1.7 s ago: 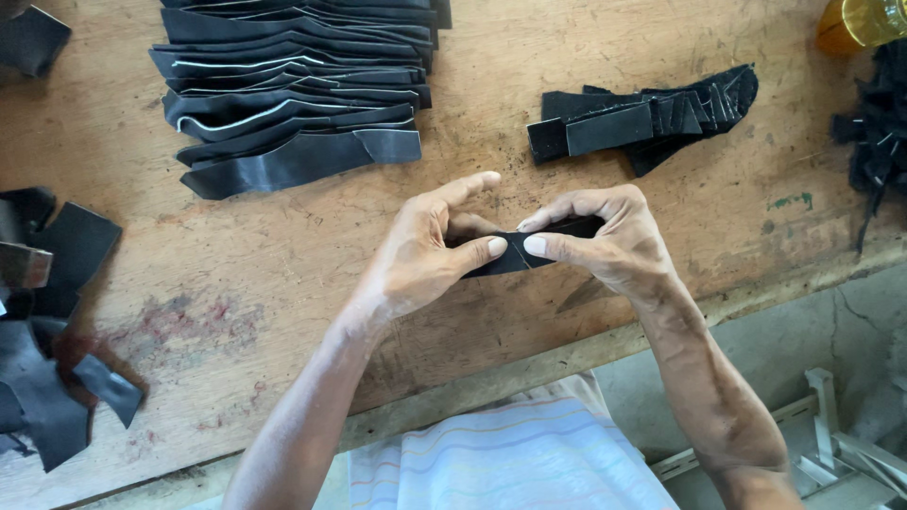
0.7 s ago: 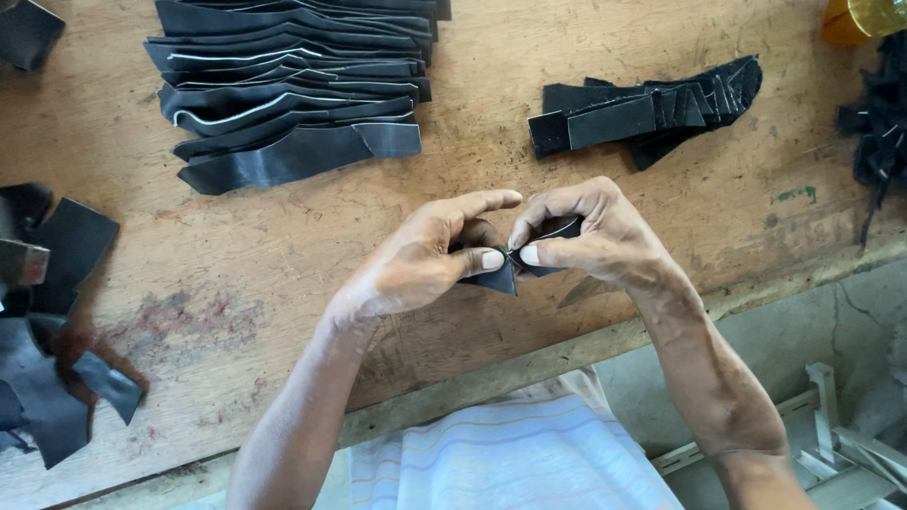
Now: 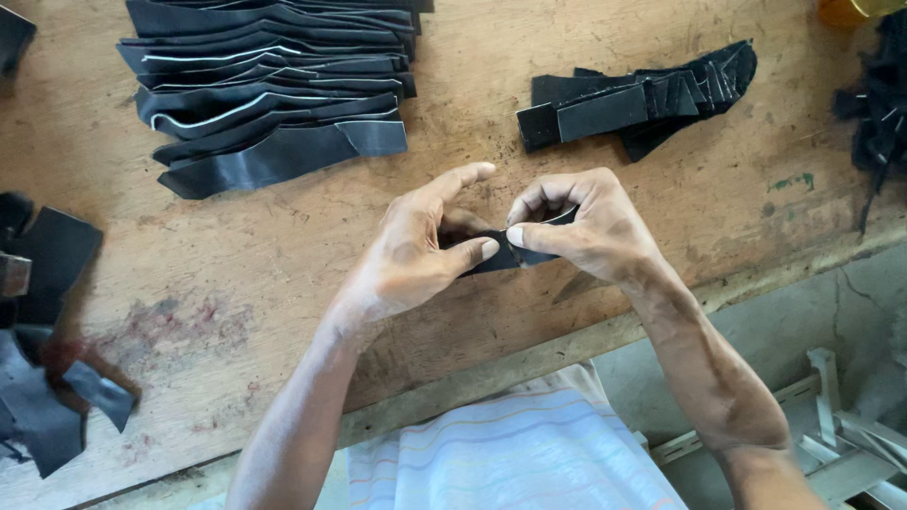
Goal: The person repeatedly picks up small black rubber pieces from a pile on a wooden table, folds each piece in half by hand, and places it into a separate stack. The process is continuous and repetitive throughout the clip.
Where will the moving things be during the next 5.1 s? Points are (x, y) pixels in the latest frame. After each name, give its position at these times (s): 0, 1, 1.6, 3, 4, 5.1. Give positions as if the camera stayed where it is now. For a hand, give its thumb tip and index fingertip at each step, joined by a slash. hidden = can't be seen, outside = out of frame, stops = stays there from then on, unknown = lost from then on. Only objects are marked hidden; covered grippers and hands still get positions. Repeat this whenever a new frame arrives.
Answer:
long black rubber strip: (507, 248) (502, 244) (507, 221) (508, 206) (505, 205) (494, 204)
left hand: (488, 252)/(490, 167) (484, 236)/(483, 164) (495, 217)/(494, 201) (497, 205)/(484, 176) (492, 203)/(482, 175) (487, 201)/(477, 173)
right hand: (514, 234)/(514, 226) (505, 225)/(508, 217) (534, 200)/(539, 149) (532, 209)/(525, 187) (529, 203)/(521, 186) (515, 200)/(510, 193)

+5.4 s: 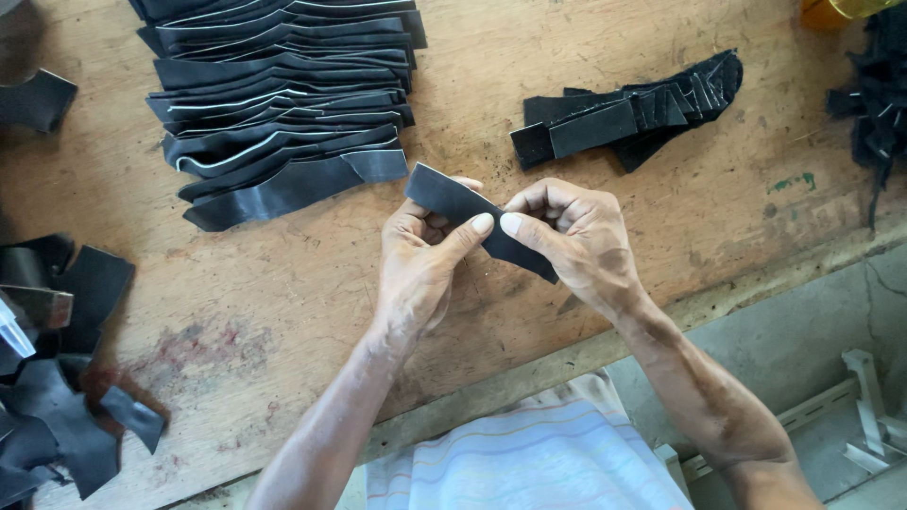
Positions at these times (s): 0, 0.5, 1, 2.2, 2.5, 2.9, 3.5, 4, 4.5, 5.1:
long black rubber strip: (490, 227) (490, 236) (492, 224) (508, 225) (515, 246) (525, 230) (528, 235) (525, 251) (523, 259) (366, 263)
left hand: (486, 222)/(474, 190) (491, 230)/(481, 191) (480, 214)/(477, 179) (490, 219)/(493, 180) (500, 256)/(507, 194) (504, 247)/(502, 202) (510, 244)/(487, 172) (513, 252)/(493, 197) (511, 248)/(502, 217) (300, 268)/(263, 242)
right hand: (510, 220)/(507, 215) (503, 233)/(503, 231) (515, 239)/(510, 225) (528, 232)/(518, 228) (539, 237)/(530, 212) (541, 228)/(535, 213) (550, 217)/(567, 176) (533, 241)/(536, 225) (533, 252)/(536, 236) (448, 244)/(434, 229)

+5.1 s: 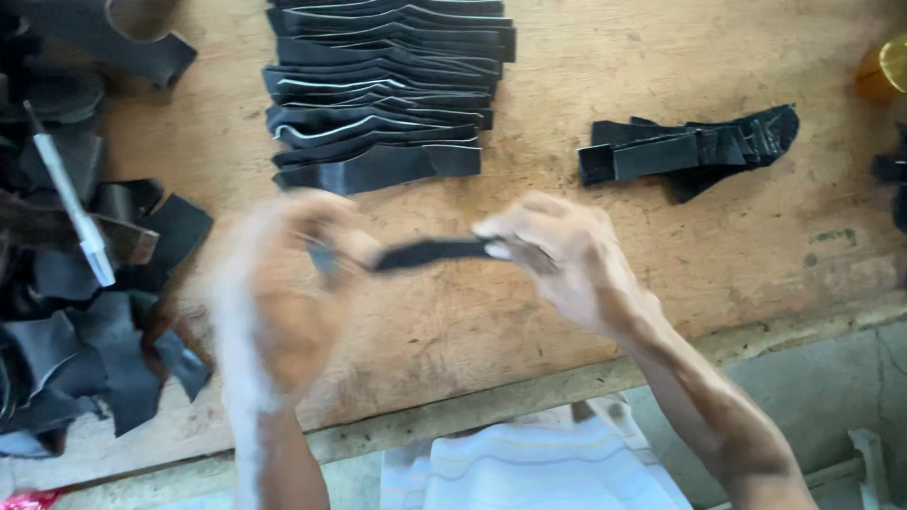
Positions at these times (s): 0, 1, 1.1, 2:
long black rubber strip: (414, 254) (377, 181) stops
small black rubber piece: (595, 164) (595, 164) (595, 164) (635, 142)
left hand: (365, 244)/(340, 213) (524, 253)/(518, 200) (577, 247)/(588, 193) (624, 150)/(621, 148)
right hand: (496, 246)/(486, 230) (658, 207)/(670, 179) (708, 188)/(723, 152) (674, 185)/(715, 145)

